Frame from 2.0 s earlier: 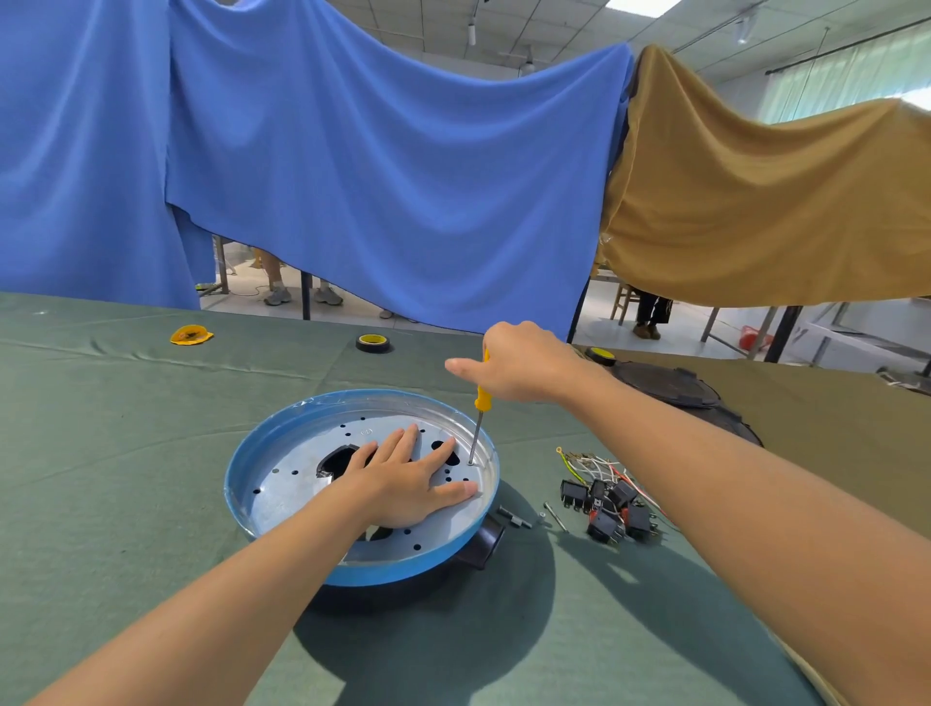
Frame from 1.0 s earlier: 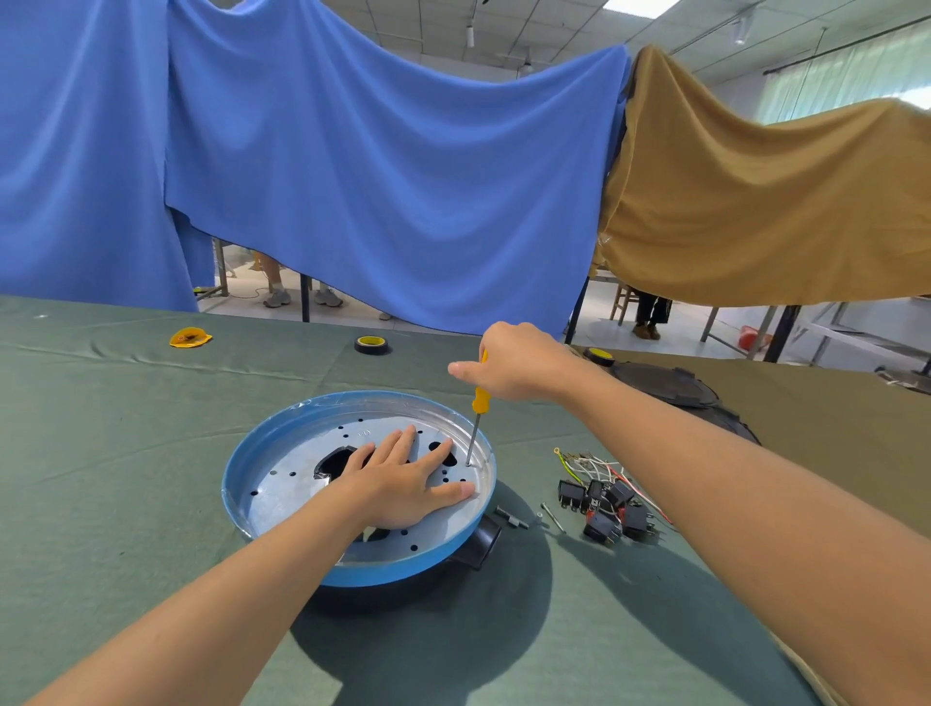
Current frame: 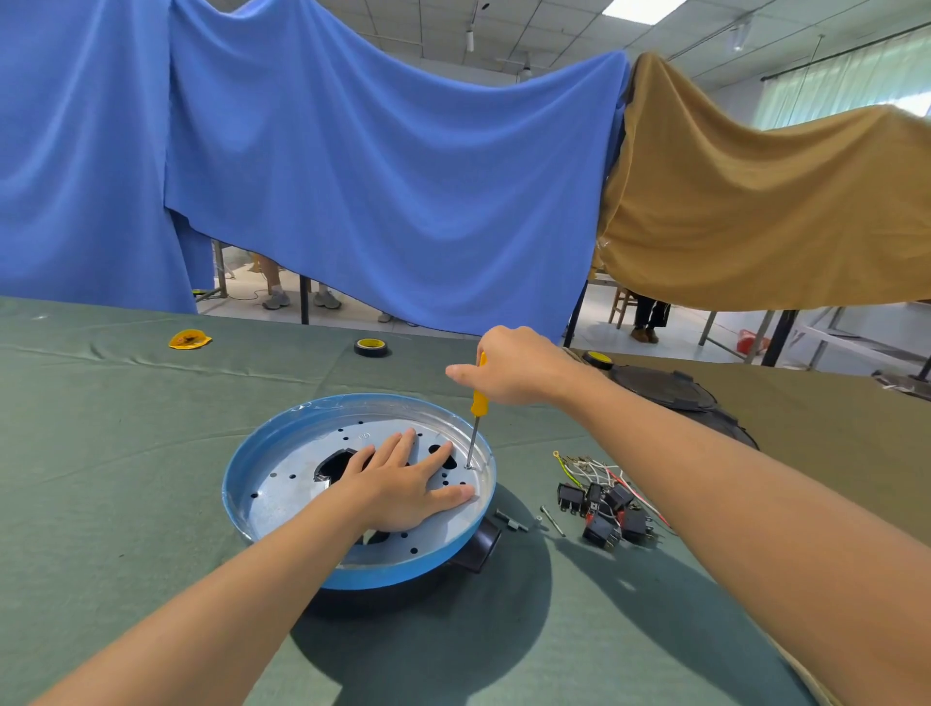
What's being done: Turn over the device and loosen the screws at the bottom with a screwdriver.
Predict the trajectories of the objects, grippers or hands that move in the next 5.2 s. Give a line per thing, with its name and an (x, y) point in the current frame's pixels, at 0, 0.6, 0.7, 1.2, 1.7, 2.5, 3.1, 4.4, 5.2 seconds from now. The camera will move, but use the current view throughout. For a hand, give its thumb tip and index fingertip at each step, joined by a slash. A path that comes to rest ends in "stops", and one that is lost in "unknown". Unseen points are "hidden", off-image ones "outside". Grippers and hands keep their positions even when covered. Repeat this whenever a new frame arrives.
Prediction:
left hand: (471, 490)/(449, 439) (471, 490)/(449, 439) (472, 490)/(449, 439) (471, 489)/(451, 438) (471, 489)/(449, 438) (472, 490)/(450, 438) (470, 489)/(450, 438) (457, 453)/(465, 435) (463, 462)/(464, 464)
right hand: (453, 369)/(497, 377) (458, 370)/(496, 377) (469, 375)/(496, 381) (468, 381)/(487, 382) (460, 367)/(497, 381) (471, 378)/(494, 384) (460, 371)/(490, 376) (462, 380)/(482, 380) (460, 380)/(472, 382)

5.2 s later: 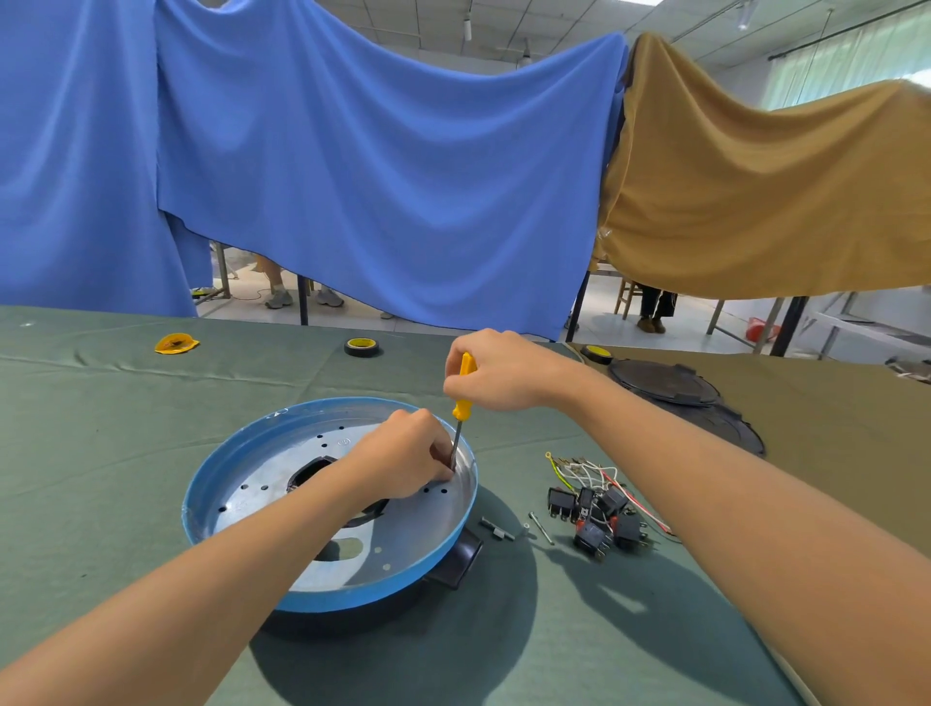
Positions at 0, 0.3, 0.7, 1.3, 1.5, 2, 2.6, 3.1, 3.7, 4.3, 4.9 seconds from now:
yellow-handled screwdriver: (461, 410) (465, 408) (488, 363) (511, 412) (513, 419) (504, 445) (439, 382) (469, 441) (477, 460) (484, 467) (486, 455)
round blue-rimmed cooker base: (330, 502) (330, 502) (330, 502) (330, 502) (330, 502) (336, 500) (298, 491) (275, 506) (286, 502) (302, 499) (335, 498)
long silver screw: (451, 472) (450, 469) (450, 465) (465, 430) (486, 460) (506, 508) stops
left hand: (447, 468)/(449, 469) (457, 460)/(443, 467) (447, 437)/(450, 447) (460, 407)/(455, 411) (465, 414)/(452, 417) (433, 480)/(368, 438) (382, 424)/(357, 454) (370, 473)/(337, 461) (376, 469)/(348, 451) (385, 470)/(355, 451) (399, 451)/(372, 423)
right hand: (439, 384)/(453, 385) (452, 388)/(453, 372) (479, 339)/(494, 341) (467, 431)/(468, 427) (477, 447)/(477, 439) (467, 445)/(498, 471) (433, 409)/(447, 413) (464, 471)/(460, 474) (478, 484)/(466, 483) (491, 493)/(493, 486) (439, 480)/(486, 487)

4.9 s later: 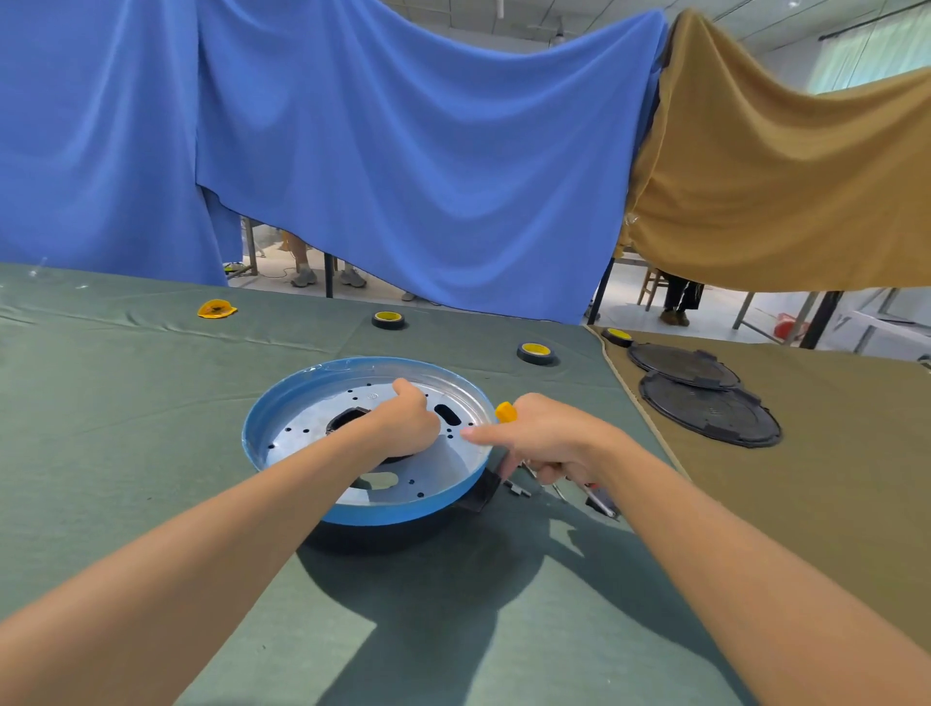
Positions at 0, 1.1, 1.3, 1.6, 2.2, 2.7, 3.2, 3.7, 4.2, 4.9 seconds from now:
yellow-handled screwdriver: (508, 415) (462, 398) (459, 390) (499, 355) (481, 374) stops
round blue-rimmed cooker base: (370, 443) (350, 484) (348, 484) (351, 480) (358, 469) stops
left hand: (425, 410)/(400, 384) (442, 448)/(442, 431) (453, 472)/(458, 429) (457, 480)/(449, 420) (464, 453)/(435, 420) (463, 454)/(436, 417) (463, 455)/(439, 415) stops
right hand: (463, 434)/(506, 444) (462, 423)/(465, 422) (444, 405)/(466, 410) (472, 289)/(462, 335) (476, 349)/(495, 358) (480, 355)/(497, 359) (458, 370)/(477, 363) (438, 358)/(496, 375) (460, 381)/(470, 380) (451, 353)/(494, 368)

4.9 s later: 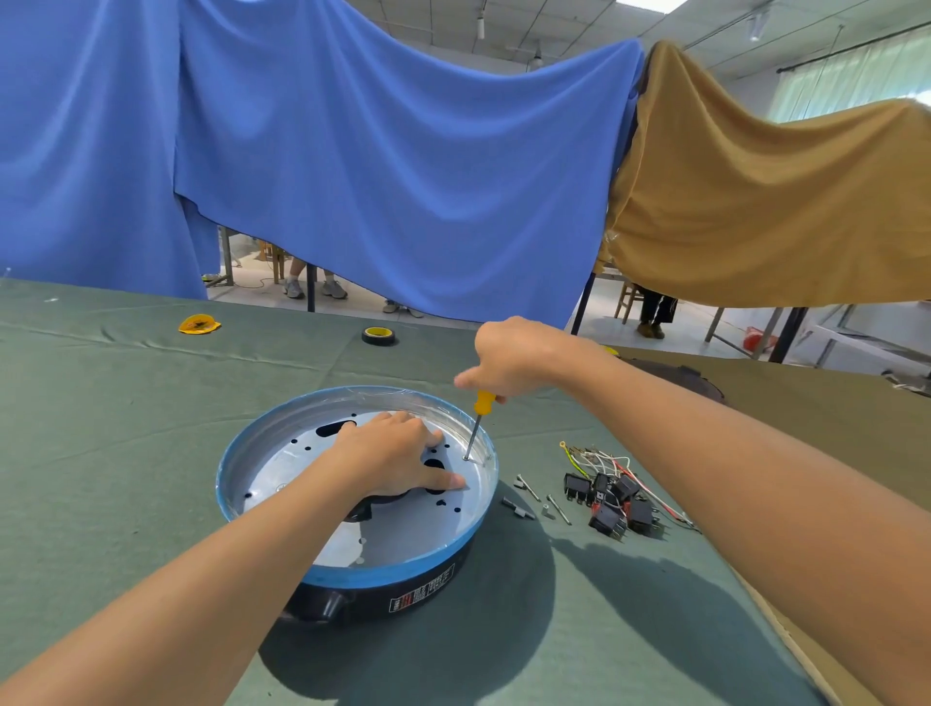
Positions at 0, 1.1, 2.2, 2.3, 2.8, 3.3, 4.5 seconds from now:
right hand: (454, 374)/(499, 390) (446, 370)/(499, 375) (451, 378)/(496, 385) (464, 370)/(503, 379) (472, 392)/(497, 388) (468, 397)/(514, 410) (463, 384)/(505, 391)

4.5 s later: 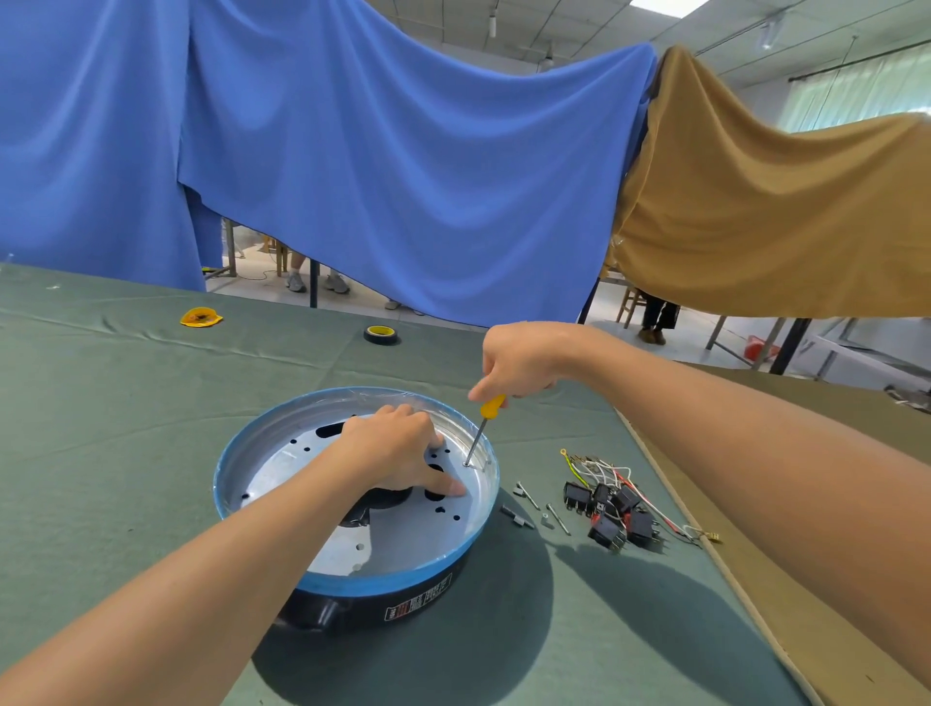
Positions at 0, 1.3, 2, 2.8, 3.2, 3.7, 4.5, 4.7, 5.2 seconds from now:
left hand: (465, 486)/(437, 440) (464, 485)/(440, 436) (464, 487)/(439, 443) (474, 487)/(463, 467) (475, 488)/(467, 456) (476, 489)/(468, 449) (476, 488)/(468, 451) (475, 488)/(469, 456) (475, 488)/(466, 468)
right hand: (466, 390)/(508, 399) (485, 380)/(496, 383) (453, 385)/(503, 397) (470, 397)/(503, 404) (487, 411)/(479, 404) (474, 411)/(500, 406) (490, 413)/(493, 413) (450, 414)/(495, 404) (483, 411)/(480, 405)

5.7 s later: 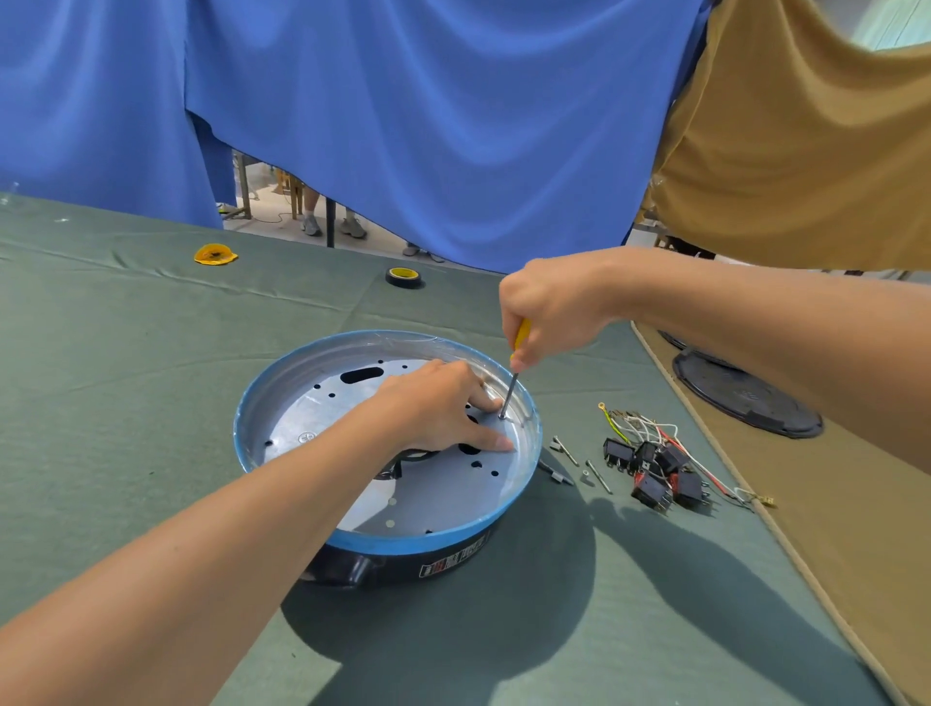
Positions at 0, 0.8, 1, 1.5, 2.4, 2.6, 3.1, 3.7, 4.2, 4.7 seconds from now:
left hand: (512, 441)/(492, 430) (513, 443)/(503, 420) (513, 441)/(500, 421) (513, 441)/(498, 421) (514, 442)/(504, 408) (514, 441)/(499, 420) (511, 441)/(502, 410) (512, 439)/(500, 405) (512, 439)/(501, 401) (504, 420)/(513, 405)
right hand: (506, 364)/(542, 356) (514, 363)/(513, 357) (492, 365)/(533, 356) (511, 374)/(508, 367) (507, 343)/(540, 349) (504, 362)/(519, 355) (496, 353)/(530, 350) (486, 329)/(544, 346) (505, 330)/(554, 349) (512, 341)/(536, 346)

